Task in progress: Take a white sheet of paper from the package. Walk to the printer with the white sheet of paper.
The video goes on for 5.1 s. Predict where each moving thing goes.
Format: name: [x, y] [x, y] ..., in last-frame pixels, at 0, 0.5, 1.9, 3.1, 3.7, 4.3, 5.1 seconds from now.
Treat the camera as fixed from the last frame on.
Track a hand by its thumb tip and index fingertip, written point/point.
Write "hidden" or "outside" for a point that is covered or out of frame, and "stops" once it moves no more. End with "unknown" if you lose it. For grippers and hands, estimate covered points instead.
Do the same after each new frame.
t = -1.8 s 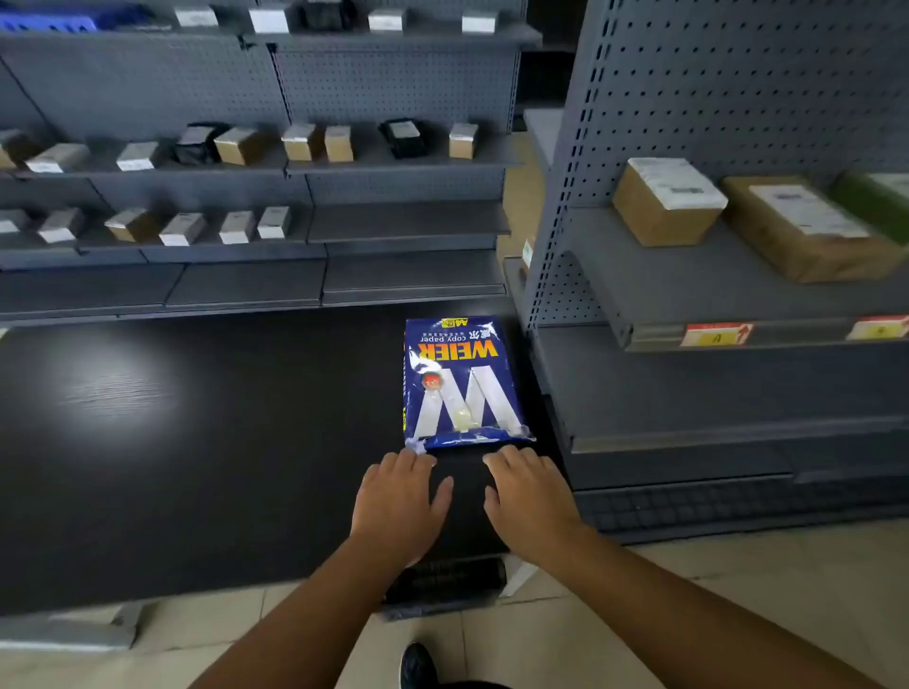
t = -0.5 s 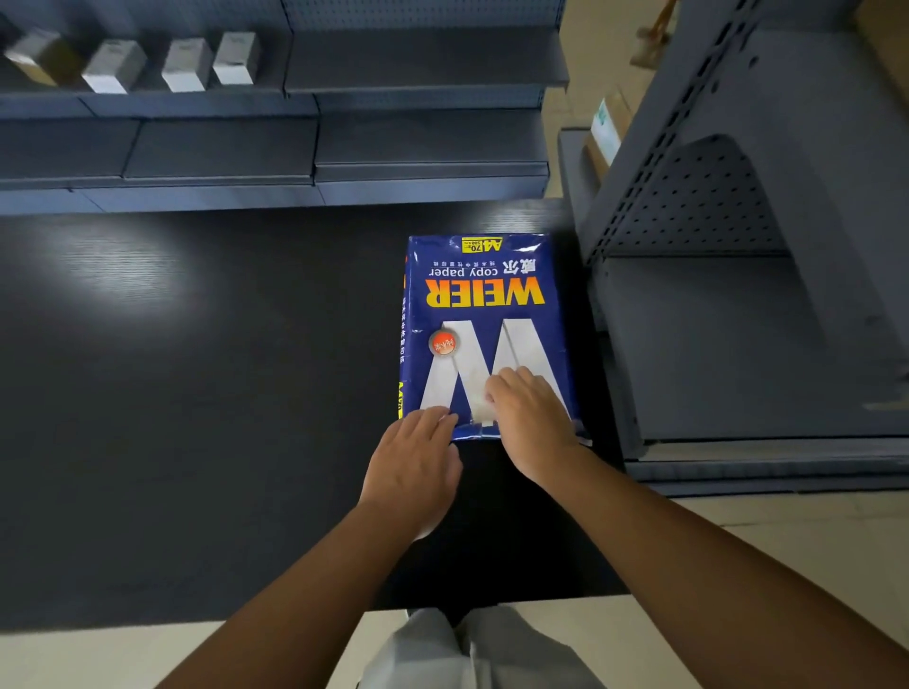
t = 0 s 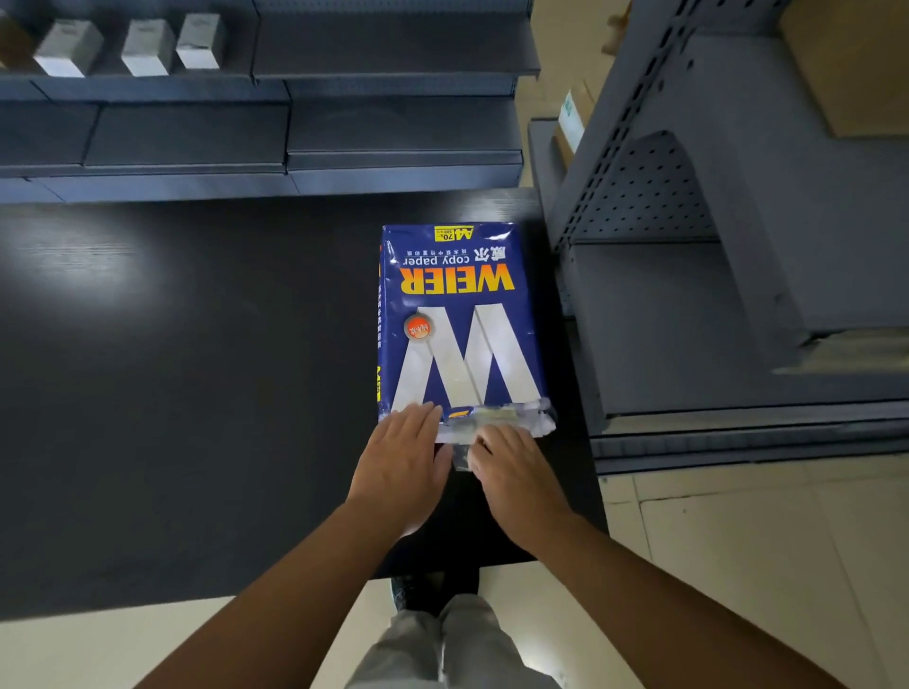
white sheet of paper: hidden hidden [464, 426] [459, 458] [459, 467] [464, 511] outside
left hand: [452, 444]/[440, 403] [459, 480]/[451, 440] [453, 482]/[448, 443] [384, 470]/[381, 458] [392, 453]/[374, 423] [383, 516]/[370, 478] outside
right hand: [482, 467]/[477, 460] [508, 425]/[532, 402] [518, 412]/[528, 400] [532, 491]/[541, 474] [527, 437]/[538, 404] [537, 507]/[540, 466] outside

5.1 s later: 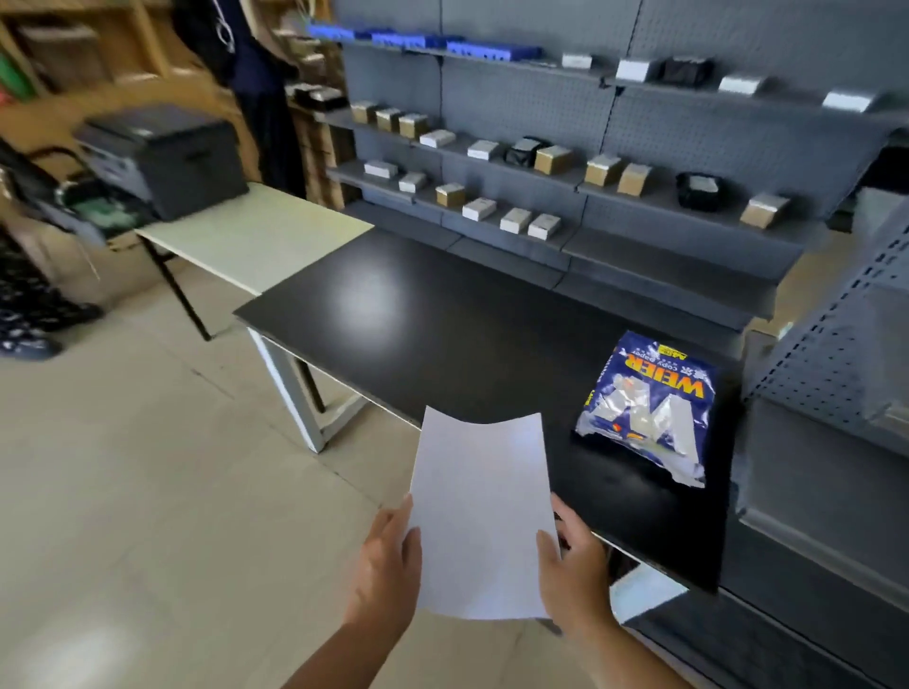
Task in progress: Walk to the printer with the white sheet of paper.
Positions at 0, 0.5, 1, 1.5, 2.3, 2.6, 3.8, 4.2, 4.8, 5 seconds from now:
white sheet of paper: [481, 517] [199, 565] [137, 543] [49, 466] outside [15, 327] outside outside outside outside
left hand: [410, 534]/[410, 496] [97, 647]/[91, 593] [44, 626]/[31, 578] outside outside outside outside outside outside outside
right hand: [546, 544]/[541, 498] [296, 535]/[269, 501] [239, 496]/[198, 469] [141, 427]/[120, 405] [77, 342]/[65, 325] [85, 306]/[78, 293] outside outside outside outside

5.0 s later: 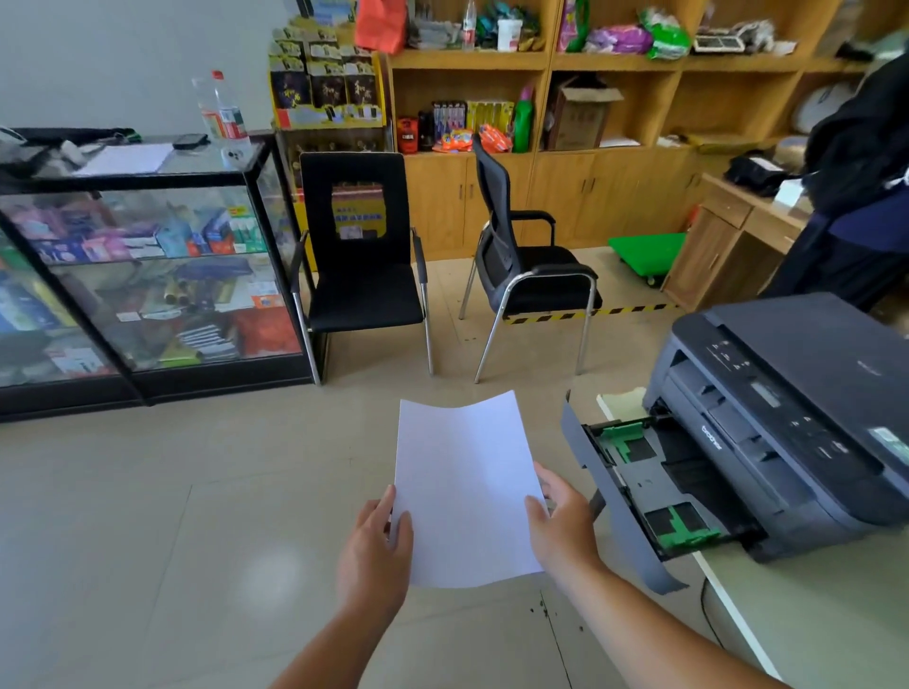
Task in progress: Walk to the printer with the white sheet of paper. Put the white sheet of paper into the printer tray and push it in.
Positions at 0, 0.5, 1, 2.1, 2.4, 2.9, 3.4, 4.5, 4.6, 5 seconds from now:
white sheet of paper: [466, 492] [458, 377] [550, 370] [623, 403] [646, 422] [663, 426] [668, 415] [683, 409] stops
left hand: [402, 514]/[398, 480] [412, 407]/[412, 388] [501, 395]/[507, 378] [584, 415]/[599, 407] [598, 425]/[610, 417] [603, 427]/[615, 422] [603, 427]/[619, 413] [616, 412]/[621, 415] [618, 410]/[622, 414] [620, 410]/[628, 412]
right hand: [537, 501]/[532, 465] [525, 424]/[529, 400] [591, 448]/[599, 423] [646, 518]/[671, 510] [662, 534]/[680, 520] [665, 531]/[686, 527] [668, 525]/[694, 519] [706, 505]/[733, 511] stops

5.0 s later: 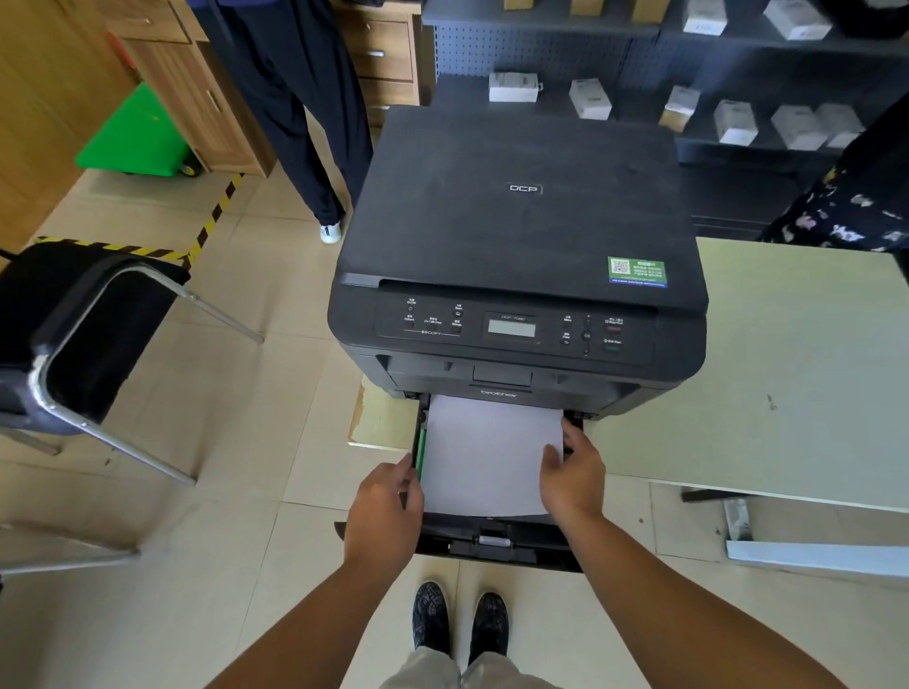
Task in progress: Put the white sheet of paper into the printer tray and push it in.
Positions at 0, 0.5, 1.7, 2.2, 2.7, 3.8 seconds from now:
printer paper tray: [487, 492] [487, 492] [487, 492] [487, 492] [487, 492] [493, 467]
left hand: [413, 478]/[417, 460] [417, 468]/[422, 461] [427, 481]/[428, 452] [415, 483]/[421, 466] [417, 479]/[421, 461] [444, 563]/[451, 529]
right hand: [554, 446]/[567, 420] [581, 478]/[582, 471] [568, 482]/[565, 485] [575, 483]/[578, 485] [575, 480]/[574, 482] [538, 574]/[529, 539]

